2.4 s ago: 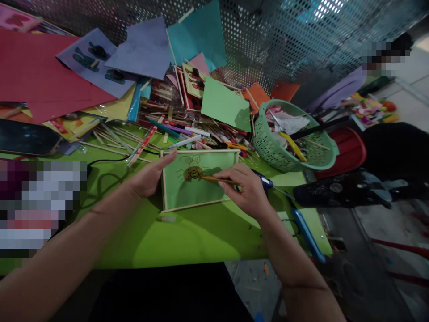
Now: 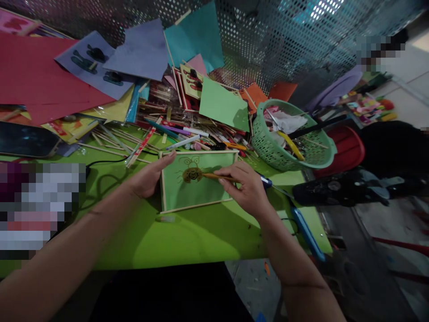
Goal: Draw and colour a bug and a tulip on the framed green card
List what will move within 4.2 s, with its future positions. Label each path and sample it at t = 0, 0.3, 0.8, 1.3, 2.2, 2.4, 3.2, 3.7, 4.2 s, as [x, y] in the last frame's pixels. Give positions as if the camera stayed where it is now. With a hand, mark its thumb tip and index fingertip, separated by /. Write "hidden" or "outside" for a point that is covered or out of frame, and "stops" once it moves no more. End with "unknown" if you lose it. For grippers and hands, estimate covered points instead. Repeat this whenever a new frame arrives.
orange-yellow marker pen: [219, 176] [228, 172] [227, 171] [224, 173] [210, 175] stops
left hand: [178, 151]/[190, 161] [177, 150]/[190, 159] [173, 148]/[187, 155] [173, 151]/[184, 158] [177, 149]/[185, 154] [176, 148]/[184, 153] [176, 148]/[188, 155] stops
right hand: [221, 178]/[215, 175] [228, 176]/[224, 169] [229, 175]/[225, 167] [226, 176]/[221, 171] [211, 178]/[205, 172] stops

